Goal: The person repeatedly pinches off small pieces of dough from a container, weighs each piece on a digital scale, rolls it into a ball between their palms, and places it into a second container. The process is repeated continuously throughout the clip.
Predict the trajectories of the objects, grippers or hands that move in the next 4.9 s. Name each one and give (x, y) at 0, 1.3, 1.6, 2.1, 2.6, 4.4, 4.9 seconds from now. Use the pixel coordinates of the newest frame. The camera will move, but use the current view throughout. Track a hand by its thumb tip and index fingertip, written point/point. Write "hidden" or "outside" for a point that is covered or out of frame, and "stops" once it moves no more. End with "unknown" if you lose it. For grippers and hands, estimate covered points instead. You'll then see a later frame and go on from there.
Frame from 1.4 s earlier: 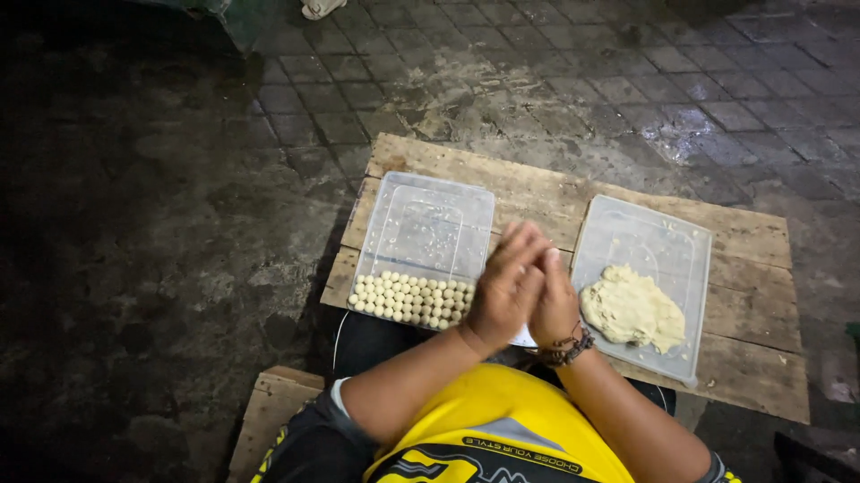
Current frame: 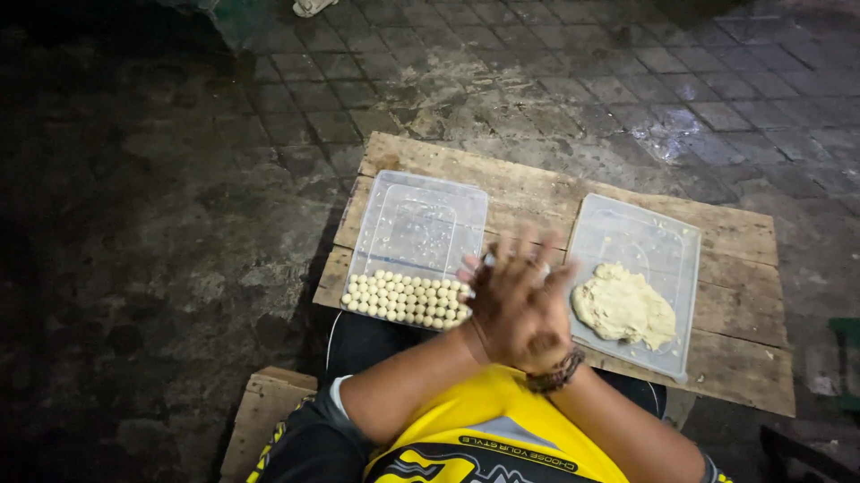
left hand: (572, 346)/(582, 264) (561, 321)/(564, 246) (561, 317)/(561, 248) (570, 343)/(575, 268) (565, 328)/(564, 256) (339, 263)/(350, 269) (390, 284)/(390, 278)
right hand: (561, 273)/(503, 251) (571, 261)/(515, 241) (563, 256)/(506, 241) (563, 249)/(508, 235) (563, 239)/(503, 221) (669, 329)/(656, 325) (641, 347)/(653, 338)

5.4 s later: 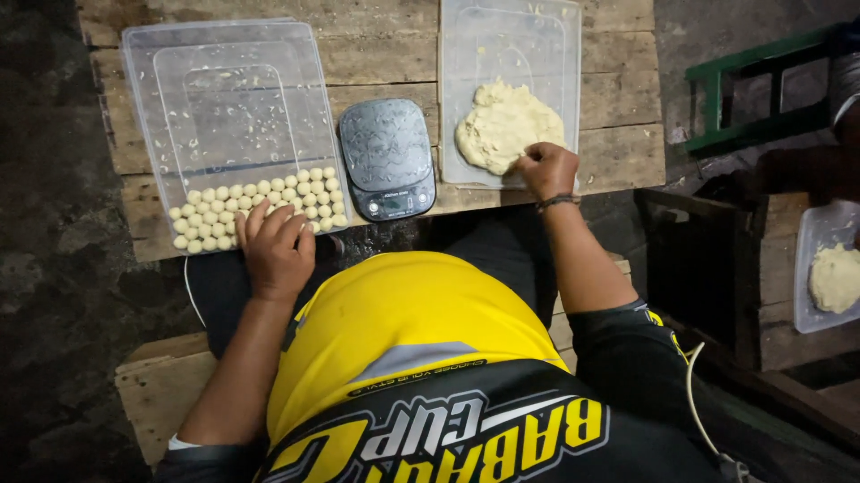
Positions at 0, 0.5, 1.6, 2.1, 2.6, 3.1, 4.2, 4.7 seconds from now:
small dough ball: hidden hidden (440, 154) (392, 157) stops
left hand: (308, 226)/(303, 217) (311, 226)/(307, 220) (325, 236)/(322, 229) stops
right hand: (525, 157)/(526, 152) (522, 171)/(524, 154) (441, 156)/(439, 143) (405, 158)/(398, 149) (442, 148)/(430, 137) (430, 152)/(428, 143) (403, 166)/(400, 161) (440, 155)/(436, 148)

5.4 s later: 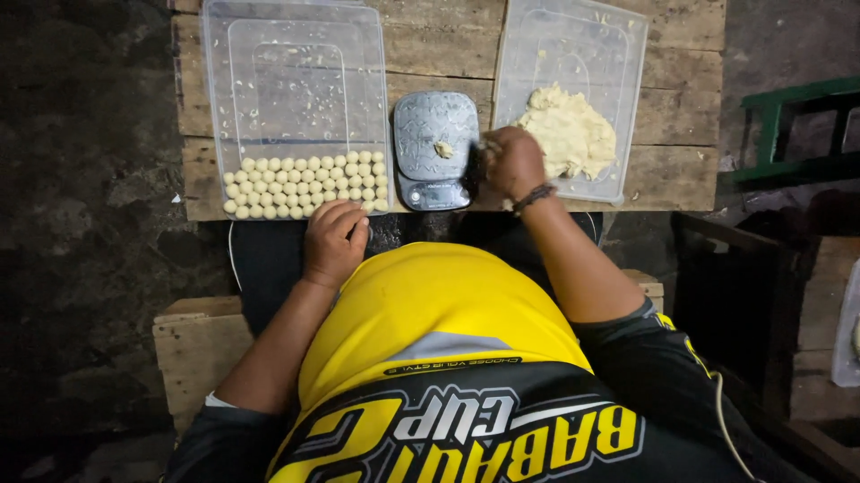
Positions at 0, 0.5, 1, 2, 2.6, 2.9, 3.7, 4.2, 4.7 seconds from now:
left hand: (366, 218)/(366, 211) (362, 196)/(364, 186) (353, 102)/(373, 98) (519, 269)/(562, 146) (532, 274)/(573, 161) (545, 301)/(594, 179) (514, 243)/(533, 121) (507, 240)/(527, 115) (528, 254)/(544, 140)
right hand: (488, 150)/(483, 134) (428, 148)/(428, 134) (407, 183)/(372, 156) (515, 137)/(416, 103) (475, 114)/(393, 112) (486, 106)/(410, 106) (539, 154)/(478, 64) (514, 120)/(440, 127) (530, 103)/(432, 63)

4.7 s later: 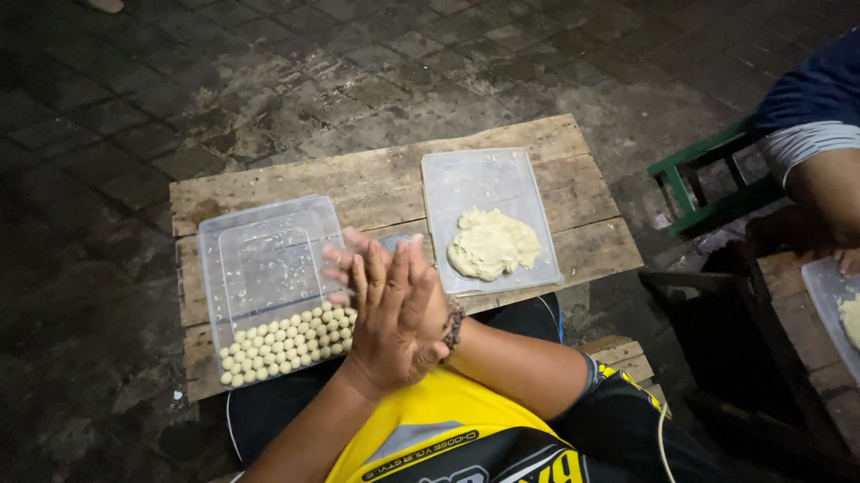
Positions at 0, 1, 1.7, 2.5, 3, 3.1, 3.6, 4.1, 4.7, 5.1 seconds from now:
small dough ball: hidden hidden (368, 296) (237, 334) (232, 338) stops
small dough ball: hidden hidden hidden hidden hidden hidden hidden (518, 277) (438, 296) (412, 282)
left hand: (445, 344)/(422, 262) (439, 315)/(408, 245) (379, 291)/(372, 283) (243, 336)/(235, 335) (232, 342)/(226, 334) (237, 341)/(229, 333) (302, 343)/(297, 335) (314, 346)/(310, 338) (395, 330)/(393, 312) (382, 332)/(379, 319)
right hand: (420, 238)/(350, 231) (400, 259)/(379, 262) (401, 254)/(365, 259) (503, 253)/(499, 252) (520, 272)/(525, 267) (518, 273)/(523, 266) (513, 266)/(519, 269) (520, 263)/(525, 259) (437, 295)/(443, 287) (414, 281)/(412, 273)

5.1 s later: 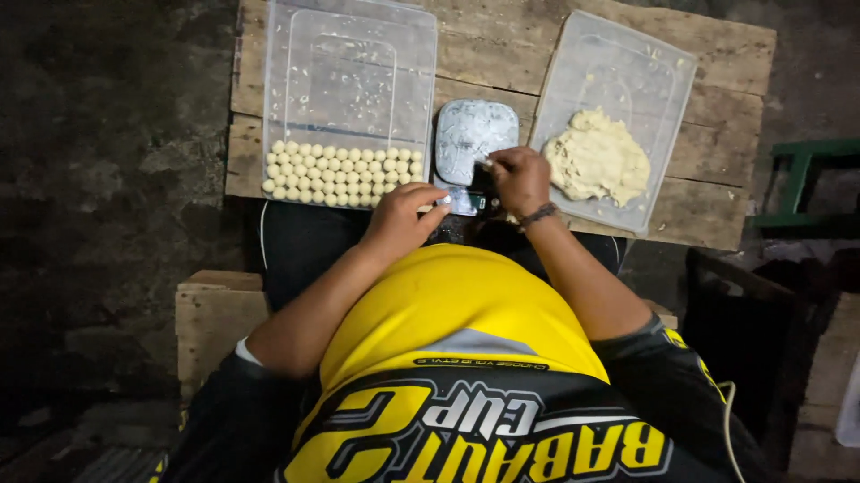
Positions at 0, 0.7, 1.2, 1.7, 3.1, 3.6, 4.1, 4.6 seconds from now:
left hand: (445, 207)/(447, 192) (391, 260)/(403, 236) (347, 314)/(378, 249) (348, 315)/(372, 251) (351, 274)/(392, 235) (366, 283)/(374, 239) (396, 220)/(392, 194) (415, 99)/(438, 91)
right hand: (490, 164)/(491, 155) (548, 165)/(551, 155) (574, 168)/(577, 167) (587, 161)/(581, 159) (531, 155)/(526, 148) (502, 163)/(501, 153) (475, 167)/(478, 165) (428, 170)/(418, 153)

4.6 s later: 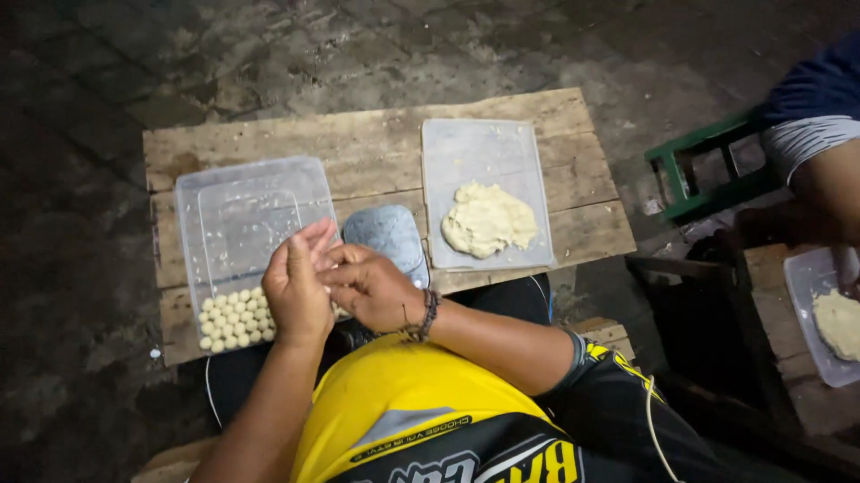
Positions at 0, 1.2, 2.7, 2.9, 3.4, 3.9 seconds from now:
left hand: (292, 239)/(313, 225) (392, 324)/(366, 224) (423, 306)/(391, 218) (435, 317)/(414, 224) (405, 285)/(369, 204) (418, 286)/(399, 219)
right hand: (324, 289)/(309, 279) (396, 236)/(356, 260) (407, 219)/(335, 208) (427, 204)/(342, 190) (390, 214)/(316, 219) (369, 210)/(307, 220)

